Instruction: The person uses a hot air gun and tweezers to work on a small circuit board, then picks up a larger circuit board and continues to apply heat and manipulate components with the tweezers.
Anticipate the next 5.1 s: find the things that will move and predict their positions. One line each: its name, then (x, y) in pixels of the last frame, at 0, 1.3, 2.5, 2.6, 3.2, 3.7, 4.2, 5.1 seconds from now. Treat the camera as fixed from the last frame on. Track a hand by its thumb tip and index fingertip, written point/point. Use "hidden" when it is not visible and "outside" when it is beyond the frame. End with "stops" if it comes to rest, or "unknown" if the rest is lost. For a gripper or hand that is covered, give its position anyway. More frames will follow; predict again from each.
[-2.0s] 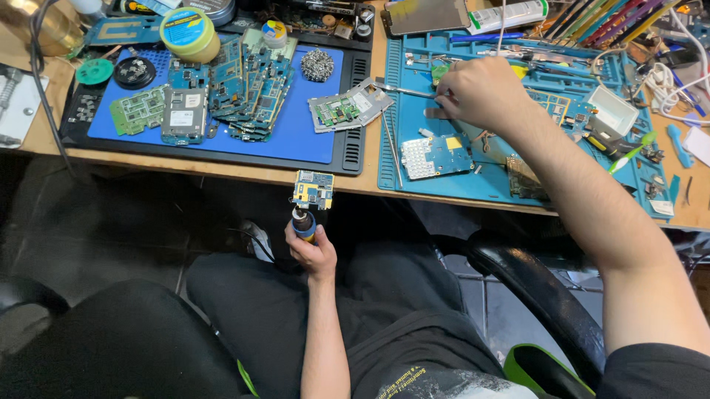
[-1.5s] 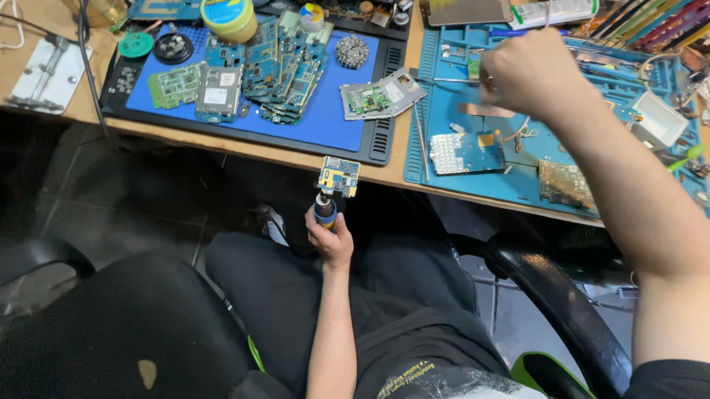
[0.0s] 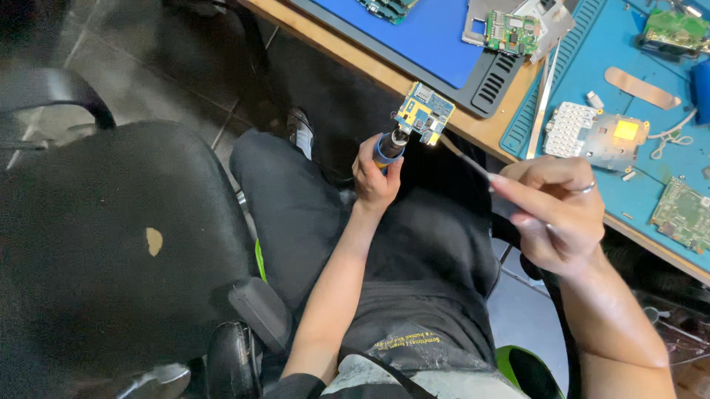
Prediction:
long thin metal scalpel: (494, 181) (510, 169) (504, 175) (504, 175) (509, 164) (505, 161) (597, 142) hidden
right hand: (522, 218)/(496, 180) (507, 173)/(537, 180) (506, 179)/(523, 188) (506, 179)/(523, 188) (509, 165)/(526, 175) (511, 164)/(529, 174) (627, 148)/(655, 163) (647, 78)/(623, 55)

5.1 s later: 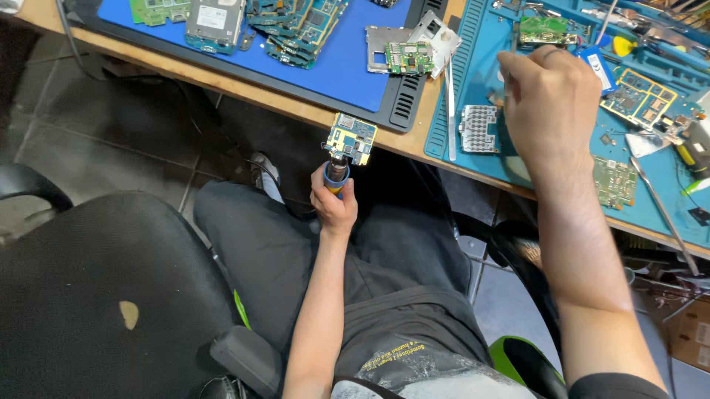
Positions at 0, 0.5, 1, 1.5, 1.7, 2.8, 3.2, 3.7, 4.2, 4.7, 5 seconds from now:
blue and yellow hot air gun: (336, 175) (337, 175) (336, 176) (338, 175) (338, 174) (334, 174) (334, 173) (334, 173) (330, 173) (289, 170) (294, 166)
metal tweezers: (450, 111) (450, 111) (450, 111) (459, 73) (480, 96) (383, 130) (388, 122) (411, 73) (403, 205) (408, 237) (415, 237)
left hand: (349, 182)/(326, 167) (349, 181)/(327, 166) (348, 182)/(325, 167) (349, 181)/(325, 166) (348, 180)/(325, 166) (345, 180)/(322, 165) (345, 180)/(321, 165) (345, 181)/(322, 166) (346, 178)/(319, 165) (308, 167)/(283, 166) (305, 158)/(274, 162)
right hand: (526, 75)/(502, 60) (483, 30)/(476, 34) (441, 86)/(486, 89) (461, 79)/(476, 91) (456, 90)/(494, 79) (385, 126)/(378, 128) (388, 116)/(383, 121) (419, 72)/(420, 67) (416, 216)/(405, 203) (405, 246)/(405, 246) (421, 248)/(423, 245)

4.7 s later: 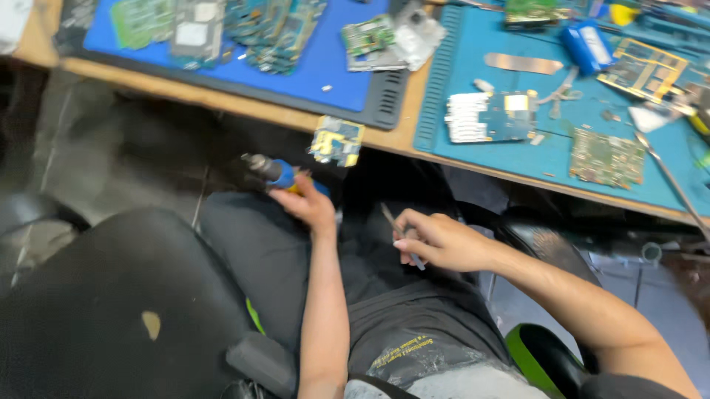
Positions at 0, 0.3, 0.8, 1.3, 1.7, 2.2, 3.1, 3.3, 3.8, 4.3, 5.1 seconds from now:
metal tweezers: (402, 234) (407, 235) (572, 103) (567, 107) (563, 110) (559, 114) stops
larger phone circuit board with metal shield: (491, 116) (491, 116) (491, 116) (491, 116) (516, 104) (482, 144) (383, 182) (386, 184) (374, 173) stops
left hand: (301, 173)/(278, 174) (297, 164)/(268, 171) (297, 173)/(277, 168) (289, 178)/(277, 177) (281, 185)/(272, 184) (285, 177)/(263, 180) (284, 182)/(273, 181) (283, 182)/(273, 181) (292, 176)/(265, 180) stops
right hand: (398, 244)/(399, 243) (412, 245)/(415, 241) (560, 125)/(586, 90) (476, 143)/(475, 76) (491, 139)/(562, 48) (466, 194)/(519, 107) (391, 216)/(386, 186) (380, 213)/(377, 182) (378, 194)/(365, 181) (380, 188)/(370, 180) (378, 186)/(368, 178)

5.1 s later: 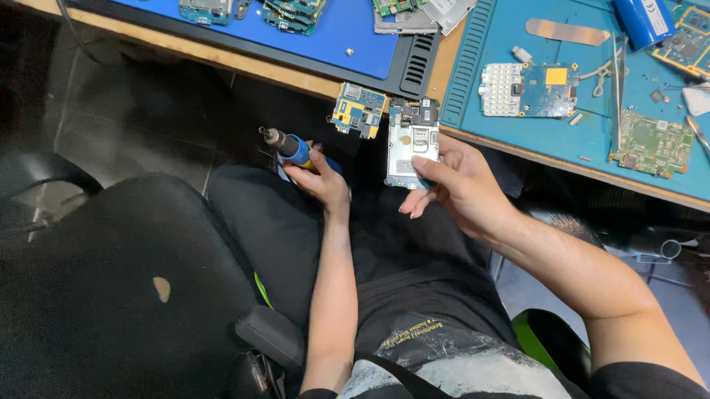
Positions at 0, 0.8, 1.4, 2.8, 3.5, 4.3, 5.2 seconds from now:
blue and yellow hot air gun: (300, 153) (300, 153) (302, 154) (279, 149) (270, 137) stops
left hand: (313, 148)/(291, 147) (316, 145)/(292, 145) (317, 146)/(292, 146) (288, 112)/(290, 94) (258, 97)/(273, 73) (248, 96)/(260, 73) (243, 100)/(261, 83)
right hand: (414, 160)/(402, 152) (413, 159)/(403, 142) (418, 161)/(413, 136) (413, 159)/(401, 146) (414, 160)/(400, 145) (425, 163)/(418, 137) (424, 155)/(412, 146)

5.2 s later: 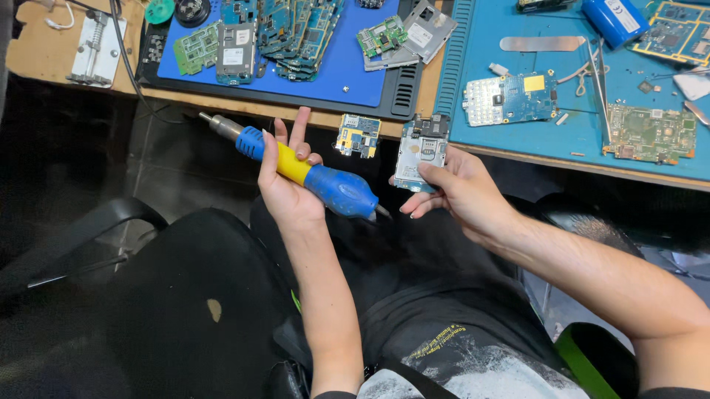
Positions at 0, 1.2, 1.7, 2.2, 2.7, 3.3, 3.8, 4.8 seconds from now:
blue and yellow hot air gun: (291, 164) (292, 168) (293, 169) (294, 170) (294, 171) (294, 171) (292, 170) (379, 186)
larger phone circuit board with metal shield: (422, 153) (421, 155) (413, 156) (414, 155) (408, 146) (408, 137) (408, 134) (409, 141)
left hand: (266, 136)/(281, 122) (263, 146)/(278, 132) (266, 149)/(278, 137) (266, 153)/(279, 142) (265, 154)/(280, 143) (266, 154)/(280, 143) (263, 152)/(278, 138) (393, 178)/(374, 176)
right hand: (420, 165)/(412, 159) (417, 169)/(410, 167) (411, 171)/(405, 168) (416, 167)/(412, 170) (405, 151)/(402, 163) (414, 158)/(408, 174) (415, 153)/(408, 169) (591, 165)/(571, 147)

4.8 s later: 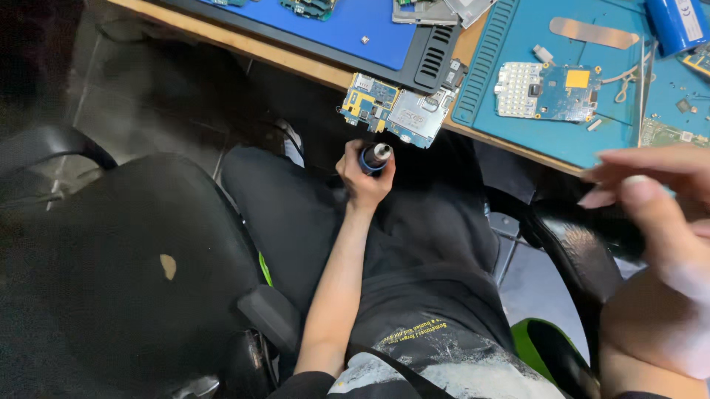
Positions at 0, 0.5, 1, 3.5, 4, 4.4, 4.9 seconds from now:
blue and yellow hot air gun: (374, 158) (388, 158) (380, 159) (381, 158) (379, 155) (383, 154) (386, 153)
metal tweezers: (643, 94) (643, 94) (643, 94) hidden hidden hidden (616, 103)
left hand: (391, 152)/(370, 147) (405, 155)/(386, 147) (399, 153)/(380, 147) (396, 155)/(377, 145) (393, 152)/(375, 148) (396, 150)/(378, 148) (402, 151)/(381, 140)

